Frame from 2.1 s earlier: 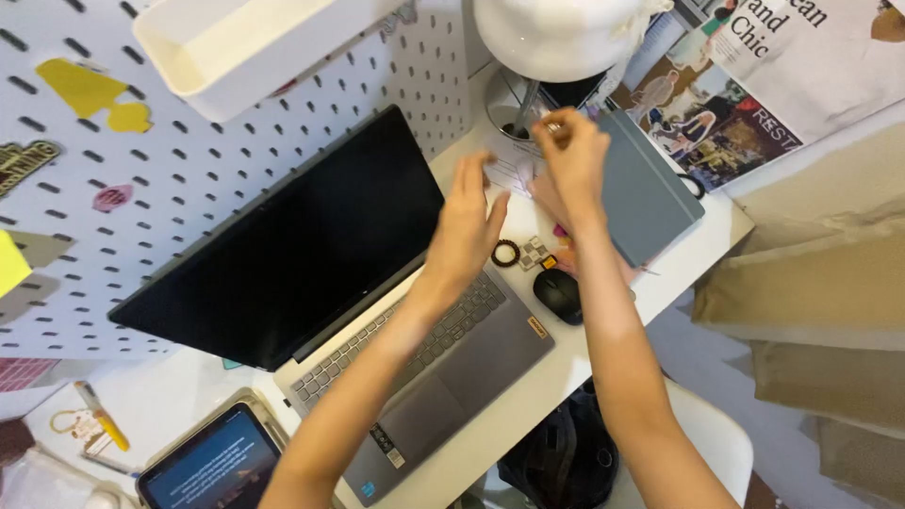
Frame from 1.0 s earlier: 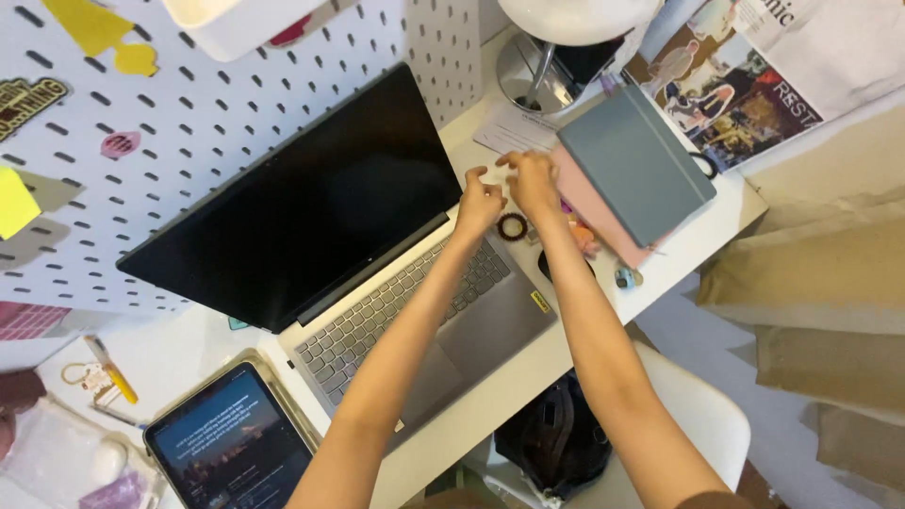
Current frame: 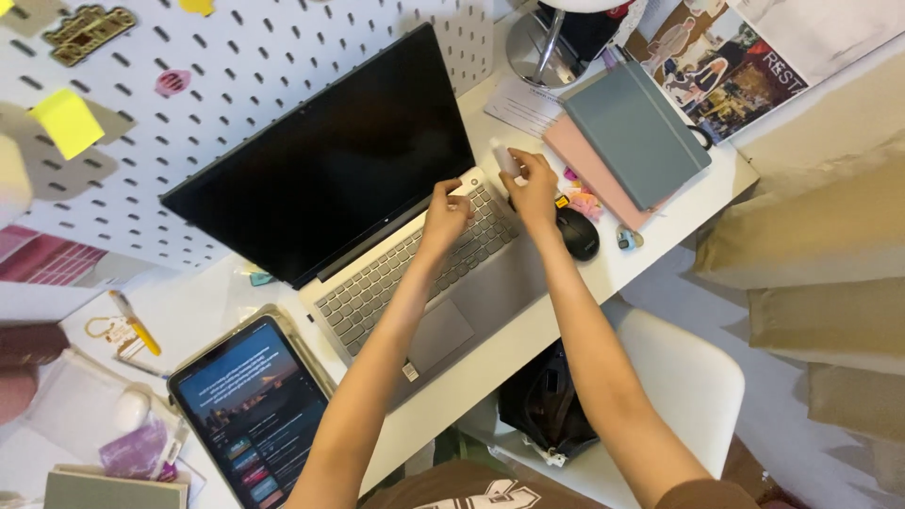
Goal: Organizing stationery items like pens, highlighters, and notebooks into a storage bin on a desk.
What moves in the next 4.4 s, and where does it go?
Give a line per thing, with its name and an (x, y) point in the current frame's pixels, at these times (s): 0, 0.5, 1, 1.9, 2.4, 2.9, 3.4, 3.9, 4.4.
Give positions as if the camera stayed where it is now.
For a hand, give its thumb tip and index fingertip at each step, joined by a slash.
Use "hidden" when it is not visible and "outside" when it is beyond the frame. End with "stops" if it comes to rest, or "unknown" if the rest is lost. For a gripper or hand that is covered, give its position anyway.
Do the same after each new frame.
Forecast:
lilac correction tape: (506, 160) (355, 251) (106, 443) (38, 468) outside outside outside outside outside
small white correction tape cap: hidden (318, 242) (51, 466) outside outside outside outside outside hidden
left hand: (466, 199)/(458, 182) (301, 269)/(288, 228) (54, 474)/(49, 448) outside outside outside outside outside outside
right hand: (503, 178)/(510, 152) (379, 244)/(356, 236) (142, 458)/(99, 419) (91, 471)/(59, 465) outside outside outside (56, 490)/outside outside

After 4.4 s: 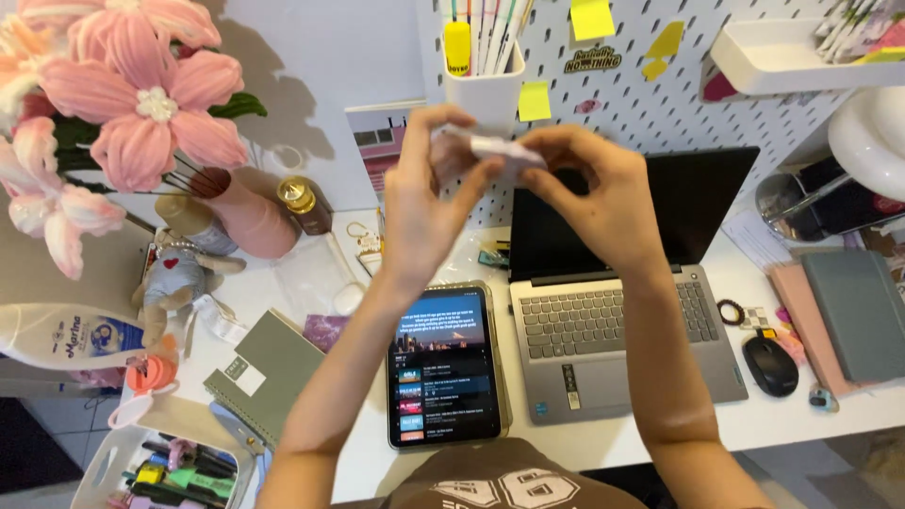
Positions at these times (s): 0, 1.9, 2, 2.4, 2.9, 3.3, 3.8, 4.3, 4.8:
yellow pen: (379, 243) (379, 243) (379, 243) (379, 243) (375, 248) (378, 244) (352, 321) (391, 352) (411, 336)
left hand: (495, 158)/(478, 125) (406, 123)/(398, 129) (375, 171)/(373, 161) (356, 335)/(343, 315) (356, 330)/(348, 314) (354, 326)/(354, 333) (355, 327)/(368, 319) (389, 379)/(412, 371) (403, 407)/(439, 409)

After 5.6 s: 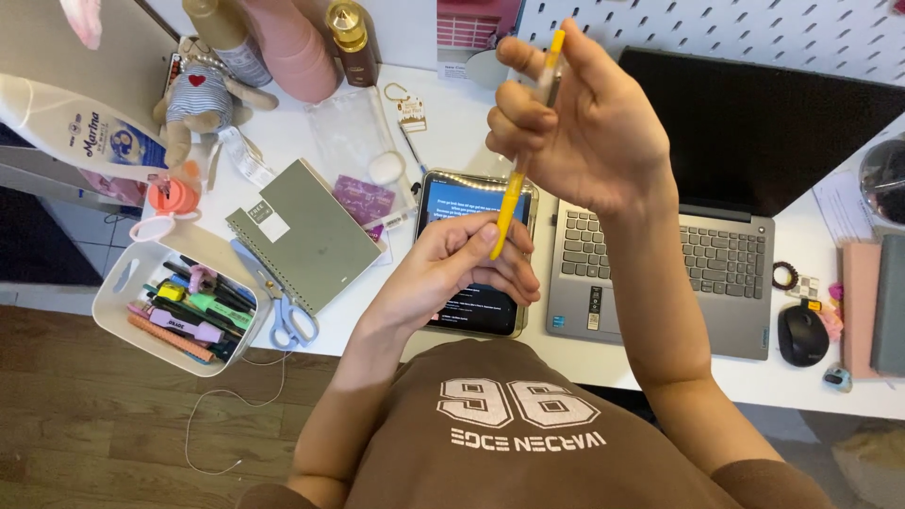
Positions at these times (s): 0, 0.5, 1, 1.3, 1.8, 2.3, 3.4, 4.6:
yellow pen: (526, 146) (490, 167) (465, 156) (479, 135) (548, 141) (481, 183) (294, 305) (237, 309)
left hand: (493, 224)/(524, 251) (480, 184)/(521, 191) (436, 164)/(472, 210) (457, 172)/(497, 187) (530, 145)/(561, 165) (479, 213)/(481, 199) (307, 312)/(308, 302) (407, 204)/(410, 202)
right hand: (577, 24)/(514, 75) (504, 109)/(472, 127) (463, 137)/(438, 143) (481, 110)/(456, 126) (554, 112)/(543, 93) (488, 151)/(482, 142) (304, 308)/(308, 301) (435, 189)/(431, 184)

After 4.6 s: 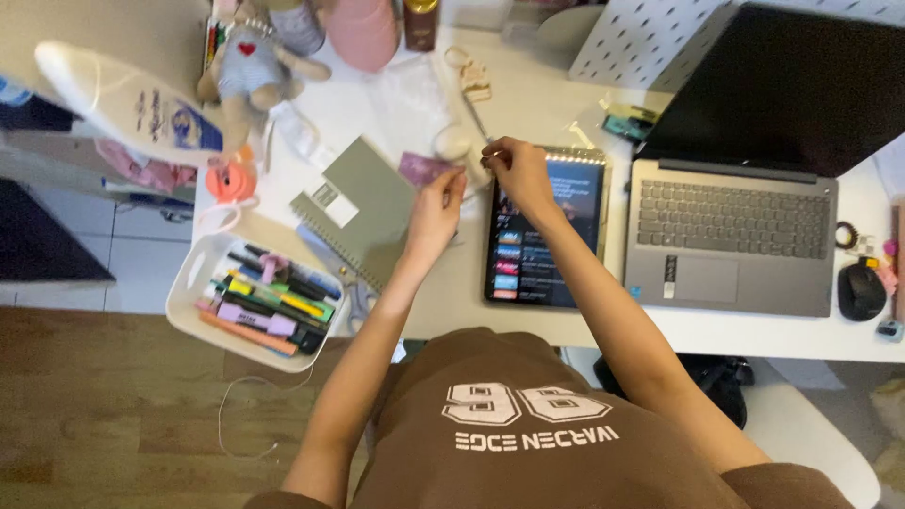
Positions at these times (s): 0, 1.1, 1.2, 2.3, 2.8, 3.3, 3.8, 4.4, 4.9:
clear pen with blue grip: (477, 120) (482, 105) (485, 97) (523, 120) (509, 149) (471, 221) (461, 235) (462, 235) (434, 240)
left hand: (462, 177)/(462, 173) (489, 156)/(475, 144) (485, 161)/(474, 147) (479, 145)/(471, 140) (445, 180)/(467, 165) (411, 275)/(434, 227) (394, 279)/(420, 237) (400, 278)/(418, 243) (395, 275)/(406, 250)
right hand: (492, 158)/(486, 152) (474, 140)/(492, 135) (482, 130)/(492, 127) (500, 134)/(501, 133) (504, 147)/(497, 143) (459, 232)/(453, 215) (445, 247)/(441, 228) (445, 246)/(441, 229) (425, 253)/(417, 236)

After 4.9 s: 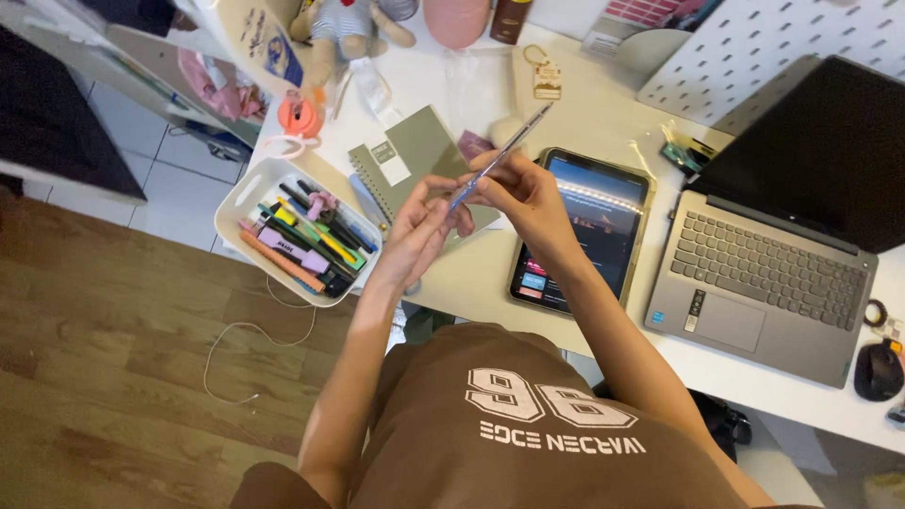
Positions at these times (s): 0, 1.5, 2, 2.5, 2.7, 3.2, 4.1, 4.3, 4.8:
clear pen with blue grip: (499, 160) (329, 229) stops
blue-handled scissors: (382, 221) (382, 221) (382, 221) (391, 234) (387, 234) (401, 221) (415, 197) (400, 199) (419, 192)
light blue scissor blade cover: (365, 201) (365, 201) (365, 201) (371, 189) (364, 189) (379, 179) (372, 165) (350, 161) (381, 147)
left hand: (445, 202)/(457, 184) (314, 202)/(304, 182) (341, 208)/(327, 175) (338, 229)/(323, 201) (341, 228)/(324, 199) (375, 222)/(344, 191) (393, 171)/(394, 170) (363, 152)/(370, 158) (402, 168)/(412, 166)
right hand: (482, 180)/(474, 166) (365, 235)/(369, 232) (369, 222)/(373, 204) (388, 223)/(398, 204) (374, 236)/(391, 209) (393, 220)/(410, 206) (417, 198)/(415, 219) (419, 221)/(419, 228) (410, 198)/(412, 178)

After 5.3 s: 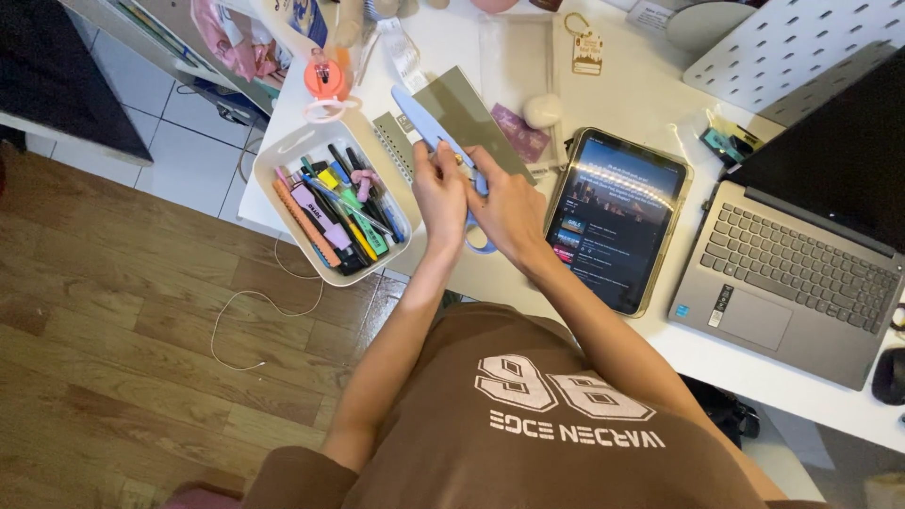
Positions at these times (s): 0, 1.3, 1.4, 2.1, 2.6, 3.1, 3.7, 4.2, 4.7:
blue-handled scissors: (465, 167) (485, 199) (508, 201) (529, 196) (547, 203) (538, 183) (525, 211) (523, 202) (506, 203)
light blue scissor blade cover: (424, 123) (345, 96) (323, 85) (385, 76) (386, 95) (451, 137) (361, 89) (386, 96) (446, 137)
left hand: (445, 145)/(449, 147) (306, 70)/(328, 68) (260, 40)/(289, 41) (334, 54)/(363, 34) (339, 59)/(374, 48) (477, 122)/(504, 114) (313, 63)/(343, 48) (355, 69)/(393, 70) (372, 87)/(469, 117)
right hand: (458, 178)/(464, 152) (481, 219)/(497, 208) (495, 229)/(514, 198) (535, 208)/(536, 198) (575, 215)/(541, 214) (517, 251)/(544, 149) (541, 281)/(533, 175) (528, 266)/(531, 168) (505, 278)/(543, 158)

